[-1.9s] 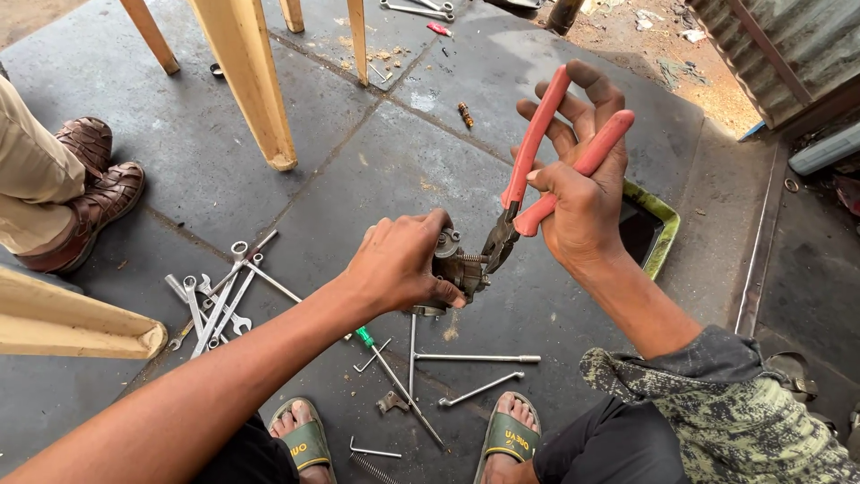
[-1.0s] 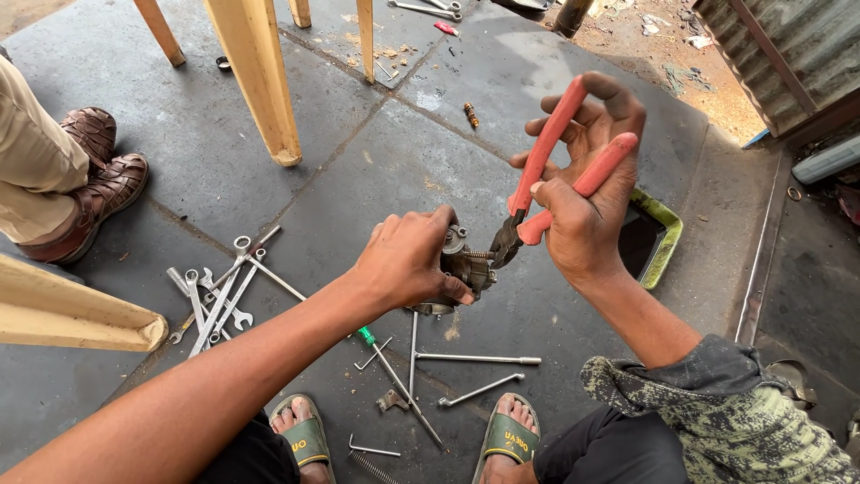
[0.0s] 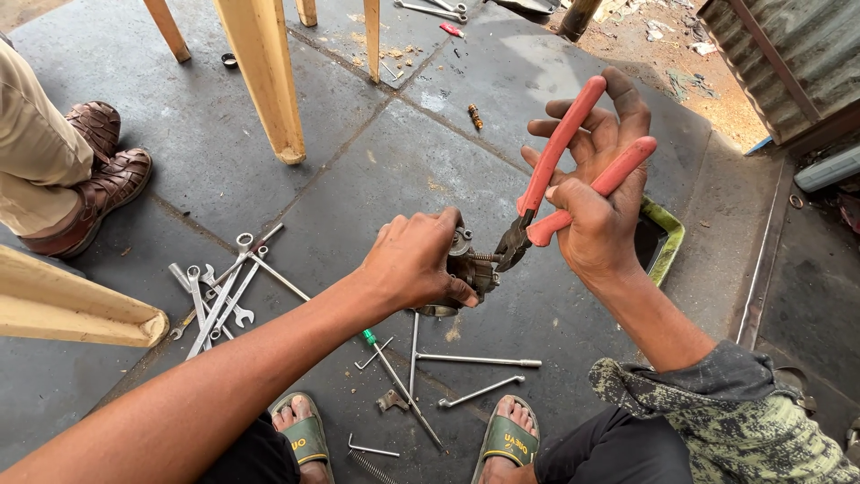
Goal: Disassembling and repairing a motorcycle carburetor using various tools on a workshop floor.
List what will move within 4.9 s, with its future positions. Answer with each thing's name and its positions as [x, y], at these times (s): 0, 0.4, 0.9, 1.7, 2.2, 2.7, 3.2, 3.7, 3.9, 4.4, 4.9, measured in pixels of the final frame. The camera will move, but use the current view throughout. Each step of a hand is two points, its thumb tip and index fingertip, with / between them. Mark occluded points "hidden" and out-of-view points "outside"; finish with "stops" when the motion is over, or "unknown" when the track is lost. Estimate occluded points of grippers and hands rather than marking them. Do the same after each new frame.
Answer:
red-handled pliers: [558, 188] [555, 191] [577, 185] [584, 201] [571, 203] [567, 204] [564, 206] [591, 191] [563, 215] [561, 207] [567, 203]
metal carburetor: [461, 272] [461, 271] [474, 272] [472, 284] [464, 284] [460, 282] [480, 285] [480, 287] [485, 275] [457, 291] [473, 281]
left hand: [474, 311]/[443, 243] [473, 309]/[444, 242] [482, 314]/[456, 242] [482, 327]/[454, 252] [480, 323]/[444, 249] [478, 317]/[447, 238] [475, 325]/[477, 253] [489, 331]/[466, 246] [472, 311]/[491, 248] [477, 316]/[447, 245] [473, 319]/[470, 243]
right hand: [562, 192]/[607, 82] [559, 195]/[602, 89] [580, 179]/[591, 104] [585, 204]/[611, 85] [575, 207]/[634, 80] [567, 204]/[619, 92] [571, 173]/[584, 120] [593, 171]/[621, 85] [570, 172]/[580, 133] [556, 208]/[581, 105] [575, 168]/[589, 117]

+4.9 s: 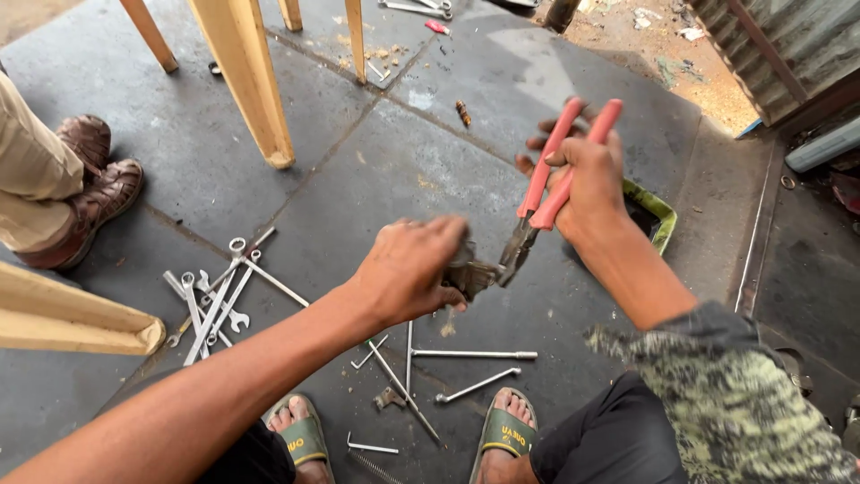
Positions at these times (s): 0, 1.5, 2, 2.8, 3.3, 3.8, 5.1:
red-handled pliers: [551, 191] [538, 201] [493, 198] [545, 154] [506, 188] [520, 171] [533, 173]
metal carburetor: [461, 272] [435, 255] [420, 249] [426, 255] [428, 256] [431, 257] [455, 252]
left hand: [462, 309]/[457, 235] [451, 289]/[427, 217] [431, 281]/[407, 212] [441, 284]/[409, 218] [442, 286]/[414, 216] [445, 286]/[412, 224] [458, 276]/[449, 228]
right hand: [556, 156]/[569, 106] [545, 175]/[586, 130] [509, 178]/[490, 167] [538, 162]/[534, 92] [519, 153]/[503, 114] [526, 157]/[511, 110] [523, 148]/[529, 107]

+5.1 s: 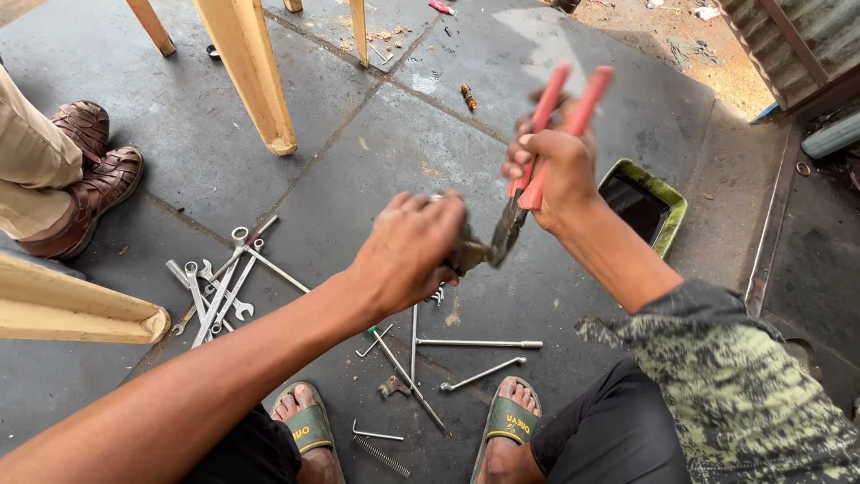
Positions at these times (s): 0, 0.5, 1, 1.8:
red-handled pliers: [537, 167] [532, 175] [540, 185] [564, 180]
metal carburetor: [457, 249] [442, 261] [456, 253] [471, 261]
left hand: [460, 273]/[451, 224] [459, 291]/[428, 217] [451, 295]/[455, 228] [465, 300]/[464, 226]
right hand: [527, 141]/[533, 98] [512, 183]/[534, 100] [537, 152]/[538, 116] [566, 147]/[583, 110]

